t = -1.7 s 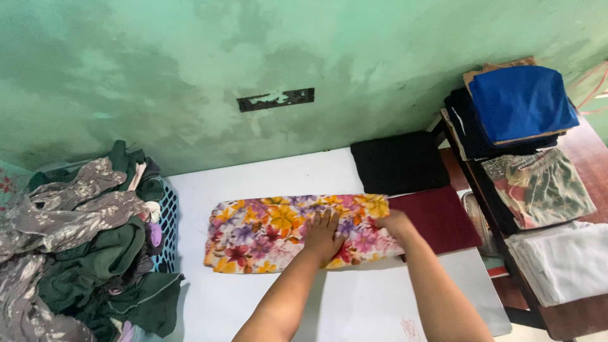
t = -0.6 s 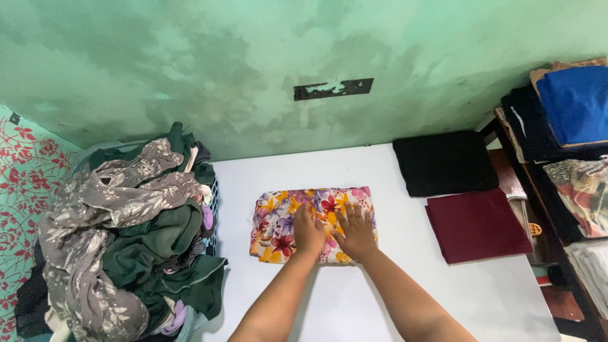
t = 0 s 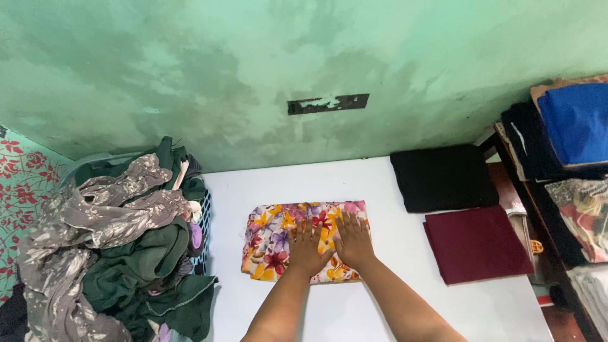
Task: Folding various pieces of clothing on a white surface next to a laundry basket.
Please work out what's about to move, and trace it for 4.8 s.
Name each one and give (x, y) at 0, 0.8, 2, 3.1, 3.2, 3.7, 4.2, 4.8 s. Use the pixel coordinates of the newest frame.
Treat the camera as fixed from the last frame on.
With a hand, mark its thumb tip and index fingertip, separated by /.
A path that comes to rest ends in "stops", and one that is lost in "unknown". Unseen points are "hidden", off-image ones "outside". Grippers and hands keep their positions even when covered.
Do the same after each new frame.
colorful floral cloth: (306, 240) (304, 243) (337, 239) (315, 237) (311, 240) (323, 246) stops
left hand: (332, 249)/(318, 222) (338, 242)/(330, 215) (317, 230)/(323, 230) (278, 230)/(260, 221) (277, 231)/(261, 222) (291, 222)/(283, 208) (316, 240)/(303, 218) (315, 250)/(307, 226)
right hand: (335, 236)/(337, 216) (339, 231)/(347, 211) (364, 228)/(379, 215) (309, 238)/(313, 221) (336, 216)/(339, 204) (345, 221)/(348, 215) (317, 234)/(317, 214) (319, 247)/(318, 226)

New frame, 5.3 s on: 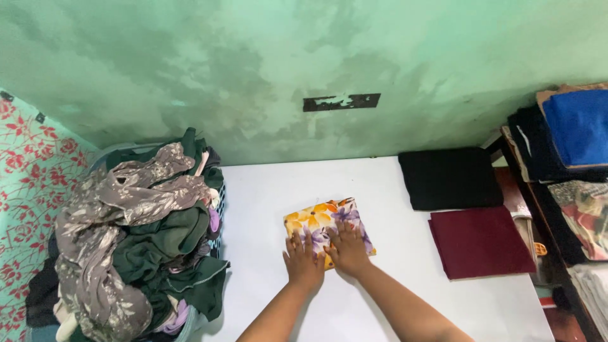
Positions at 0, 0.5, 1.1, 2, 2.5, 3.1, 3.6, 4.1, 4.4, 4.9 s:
colorful floral cloth: (329, 232) (329, 240) (298, 221) (266, 184) (258, 188) (270, 200) stops
gray leaf-print garment: (109, 204) (109, 204) (109, 204) (109, 204) (109, 204) (128, 222) (112, 222) (221, 178) (381, 152) (412, 228)
left hand: (321, 253)/(304, 229) (306, 240)/(281, 233) (267, 214)/(264, 218) (279, 195)/(267, 180) (277, 206)/(264, 187) (135, 238)/(102, 221) (45, 252)/(23, 248) (241, 236)/(164, 201) (257, 189)/(227, 168) (380, 242)/(384, 215)
right hand: (331, 249)/(333, 229) (361, 231)/(377, 224) (319, 214)/(327, 219) (283, 198)/(284, 182) (282, 202)/(288, 182) (174, 225)/(162, 194) (154, 229)/(147, 199) (305, 153)/(308, 129) (590, 161)/outside (437, 213)/(441, 195)

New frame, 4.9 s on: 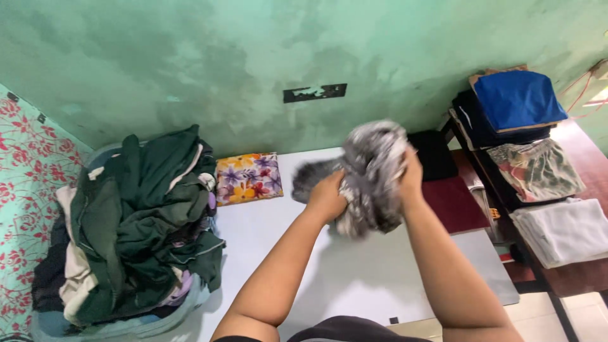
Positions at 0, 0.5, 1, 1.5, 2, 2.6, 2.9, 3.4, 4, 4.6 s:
gray leaf-print garment: (366, 181) (353, 230) (355, 230) (347, 226) (342, 225) (335, 231) (334, 231) (338, 229) (331, 227) (337, 229)
left hand: (341, 194)/(343, 173) (364, 213)/(350, 180) (341, 204)/(344, 194) (312, 197)/(299, 186) (306, 202)/(310, 206) (321, 209)/(319, 202) (308, 214)/(323, 194) (326, 219)/(318, 187) (307, 180)/(319, 185) (335, 215)/(329, 203)
right hand: (382, 165)/(384, 151) (372, 196)/(362, 180) (368, 205)/(367, 193) (353, 187)/(360, 191) (369, 177)/(367, 159) (321, 238)/(310, 221) (336, 216)/(329, 188) (333, 204)/(331, 201) (336, 223)/(333, 212) (350, 200)/(343, 191)

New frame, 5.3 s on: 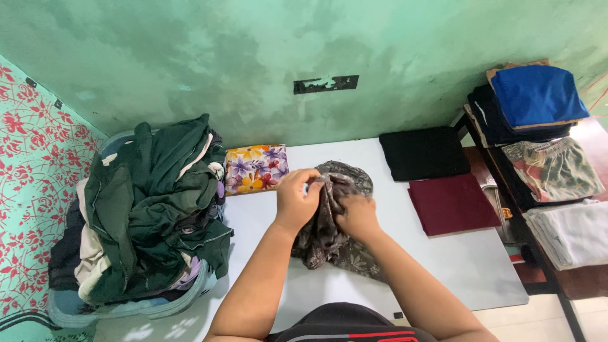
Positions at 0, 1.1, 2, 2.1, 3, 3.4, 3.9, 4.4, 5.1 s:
gray leaf-print garment: (334, 219) (341, 208) (333, 211) (333, 199) (343, 208) (341, 200) (341, 180) (340, 204) (340, 209)
left hand: (320, 181)/(317, 176) (246, 187)/(242, 180) (276, 192)/(280, 192) (251, 179)/(252, 177) (305, 205)/(305, 204) (313, 175)/(313, 169) (227, 170)/(225, 167) (322, 211)/(320, 203) (323, 242)/(320, 231)
right hand: (339, 214)/(340, 205) (438, 178)/(441, 180) (379, 187)/(378, 182) (414, 168)/(416, 163) (364, 200)/(364, 201) (347, 205)/(343, 192) (448, 165)/(446, 153) (360, 222)/(370, 200) (356, 214)/(353, 205)

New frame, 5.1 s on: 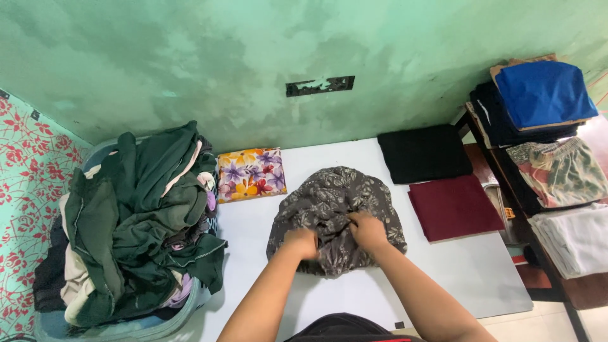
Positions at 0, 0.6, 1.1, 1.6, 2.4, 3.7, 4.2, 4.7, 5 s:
gray leaf-print garment: (336, 220) (332, 222) (344, 203) (348, 209) (332, 166) (335, 211) (346, 207) (342, 193) (336, 225)
left hand: (319, 256)/(316, 243) (326, 251)/(327, 252) (260, 228)/(249, 219) (312, 217)/(296, 184) (269, 170)/(259, 152) (285, 220)/(282, 226) (266, 197)/(271, 197) (199, 156)/(188, 149) (227, 221)/(222, 214)
right hand: (352, 226)/(350, 216) (342, 224)/(346, 205) (450, 158)/(444, 160) (394, 188)/(397, 186) (393, 165)/(409, 140) (405, 211)/(399, 216) (441, 193)/(435, 185) (488, 142)/(488, 138) (441, 227)/(449, 223)

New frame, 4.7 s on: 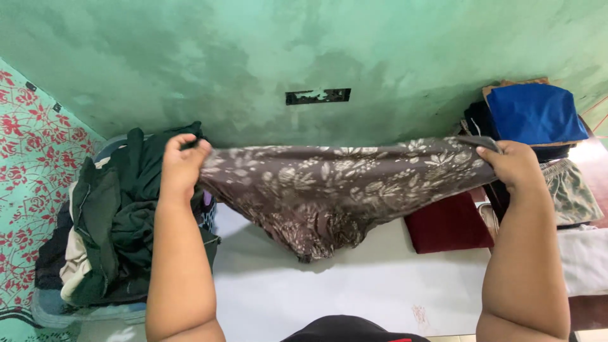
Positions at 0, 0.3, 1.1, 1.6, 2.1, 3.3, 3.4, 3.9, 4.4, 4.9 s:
gray leaf-print garment: (333, 190) (329, 224) (329, 220) (331, 218) (331, 218) (335, 224) (335, 225) (332, 227) stops
left hand: (205, 147)/(196, 141) (227, 213)/(223, 206) (318, 220)/(310, 203) (331, 216)/(333, 215) (325, 206)/(331, 210) (246, 185)/(250, 179) (263, 193)/(269, 188) (330, 203)/(335, 208) (306, 191)/(306, 191) (328, 213)/(330, 216)
right hand: (475, 151)/(476, 148) (431, 233)/(440, 230) (361, 221)/(363, 187) (342, 226)/(341, 227) (339, 223)/(337, 214) (421, 200)/(418, 205) (407, 214)/(411, 219) (346, 212)/(346, 204) (357, 203)/(360, 206) (348, 220)/(345, 208)

